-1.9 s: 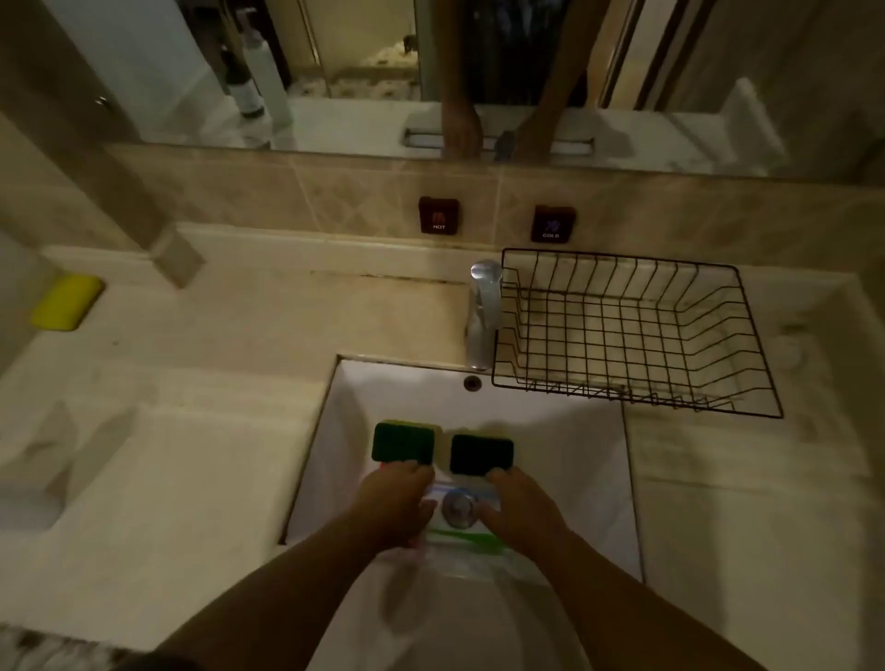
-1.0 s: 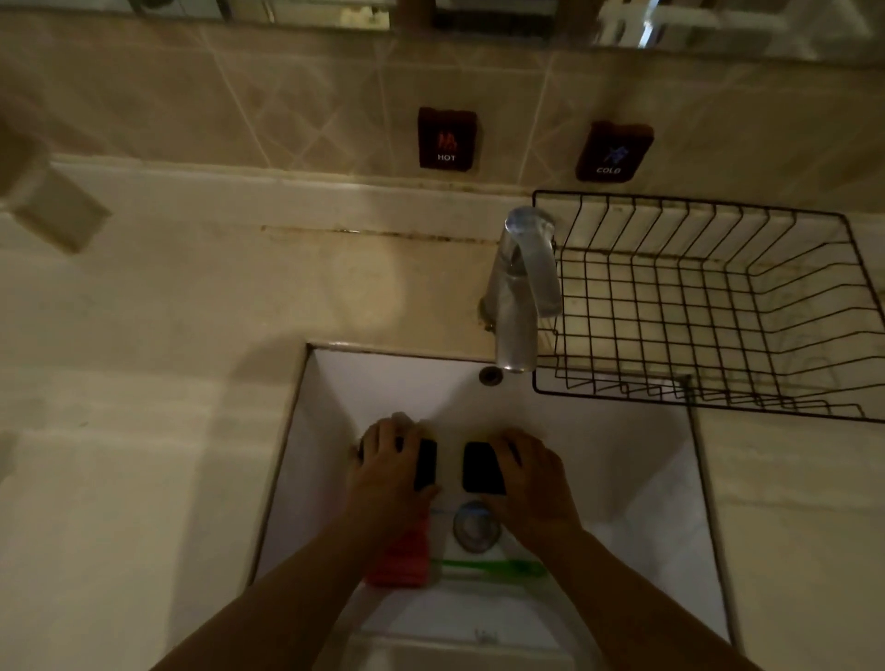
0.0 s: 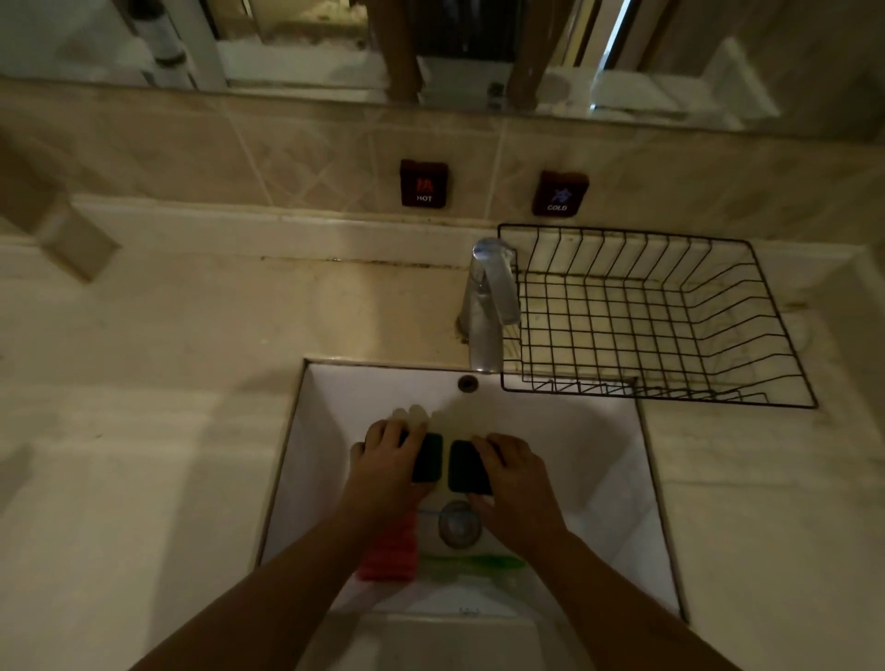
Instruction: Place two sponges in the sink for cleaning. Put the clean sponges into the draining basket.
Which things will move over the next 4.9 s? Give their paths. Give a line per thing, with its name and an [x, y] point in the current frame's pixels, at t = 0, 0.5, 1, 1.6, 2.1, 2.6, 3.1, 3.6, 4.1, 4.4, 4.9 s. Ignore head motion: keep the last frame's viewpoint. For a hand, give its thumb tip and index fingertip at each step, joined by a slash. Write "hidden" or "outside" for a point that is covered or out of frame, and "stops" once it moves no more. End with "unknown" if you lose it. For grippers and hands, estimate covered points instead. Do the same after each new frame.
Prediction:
green and yellow sponge: [408, 457] [421, 448] [424, 415] [461, 334] [511, 329] [606, 275] [591, 279] [567, 288] [555, 289] stops
green and yellow sponge: [481, 466] [496, 464] [517, 433] [579, 349] [628, 349] [712, 290] [661, 284] [629, 288] [617, 290] stops
left hand: [433, 483]/[422, 418] [445, 482]/[437, 403] [458, 456]/[448, 373] [498, 376]/[488, 292] [540, 365]/[536, 282] [626, 309]/[628, 240] [603, 296]/[605, 250] [584, 297]/[575, 255] [567, 299]/[565, 258] [564, 294]/[564, 258] [566, 302]/[563, 262]
right hand: [468, 493]/[477, 439] [482, 494]/[491, 427] [498, 468]/[506, 380] [551, 389]/[563, 288] [600, 383]/[610, 288] [693, 315]/[693, 245] [650, 304]/[645, 254] [615, 303]/[617, 265] [611, 315]/[613, 275] stops

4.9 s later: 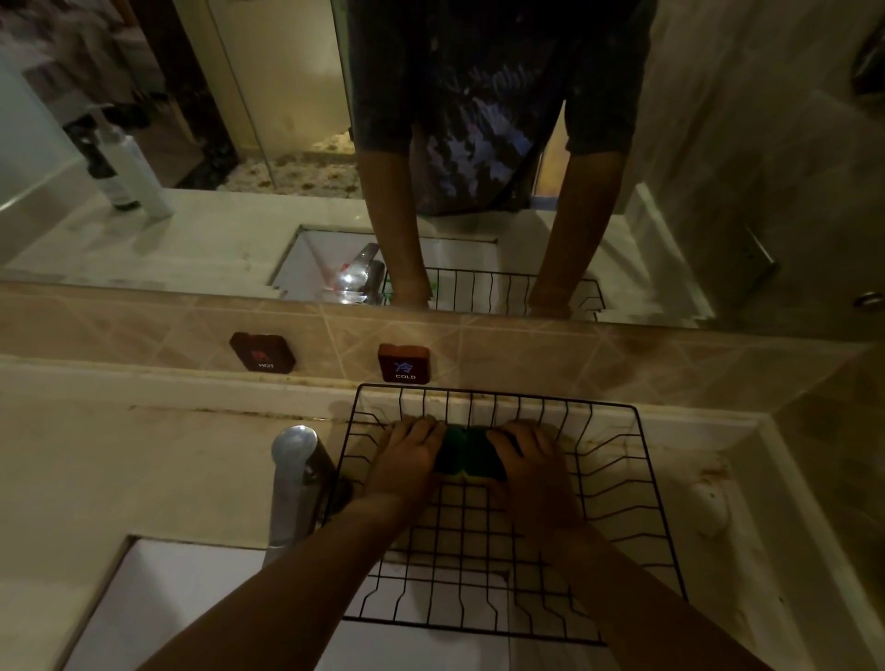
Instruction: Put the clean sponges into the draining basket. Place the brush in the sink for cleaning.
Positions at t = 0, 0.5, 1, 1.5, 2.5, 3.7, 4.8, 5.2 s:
left hand: [441, 464]/[442, 417] [435, 484]/[448, 420] [380, 550]/[397, 495] outside/[281, 633] outside outside outside outside
right hand: [485, 482]/[492, 435] [497, 494]/[500, 440] [457, 556]/[468, 500] outside/[372, 642] outside outside outside outside

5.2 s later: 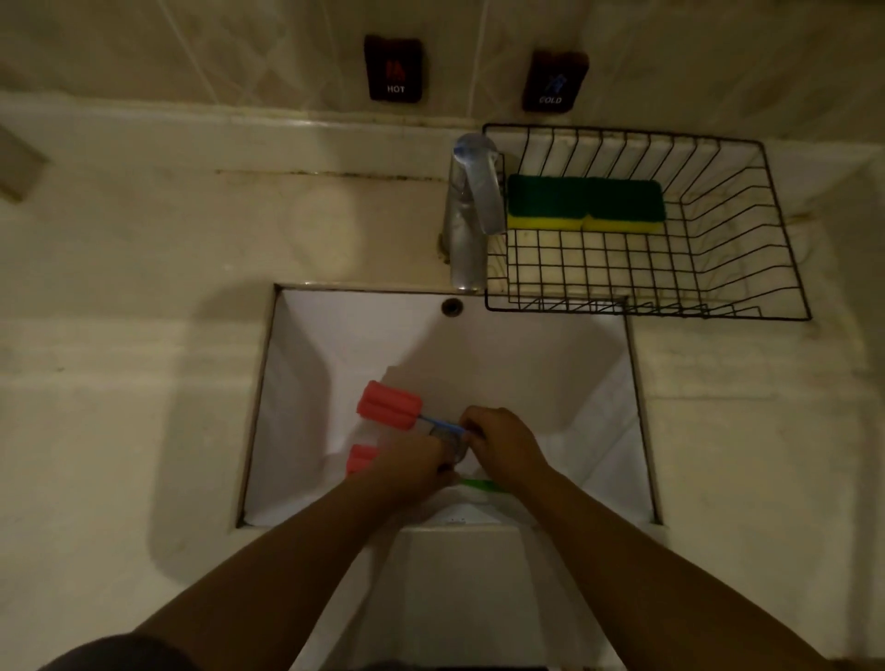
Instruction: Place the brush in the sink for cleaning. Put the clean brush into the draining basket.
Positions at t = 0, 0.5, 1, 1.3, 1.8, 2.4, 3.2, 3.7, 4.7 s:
blue-handled red sponge brush: [425, 418] [454, 410] [488, 367] [507, 324] [519, 274] [612, 226] [590, 231] [574, 250] [571, 252]
green-handled red sponge brush: [413, 473] [431, 461] [475, 429] [491, 399] [500, 358] [599, 297] [594, 271] [576, 285] [573, 285]
left hand: [456, 469]/[453, 457] [487, 464]/[476, 464] [555, 427]/[537, 421] [590, 395]/[569, 388] [606, 353]/[589, 345] [695, 292]/[679, 289] [647, 260]/[647, 255] [623, 269]/[616, 266] [617, 271]/[610, 273]
right hand: [467, 436]/[462, 436] [495, 412]/[495, 419] [544, 365]/[545, 379] [573, 325]/[574, 353] [587, 285]/[592, 310] [665, 246]/[660, 265] [631, 240]/[636, 241] [609, 258]/[611, 256] [612, 257]/[609, 252]

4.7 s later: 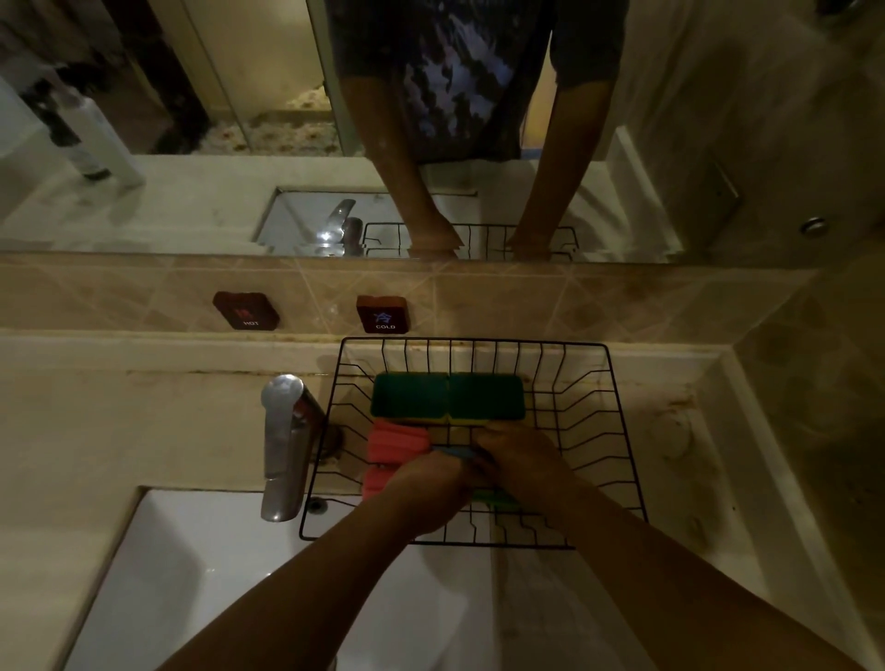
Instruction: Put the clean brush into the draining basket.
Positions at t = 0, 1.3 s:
left hand: [470, 475]/[471, 473] [435, 472]/[454, 463]
right hand: [471, 455]/[475, 447] [480, 468]/[488, 475]

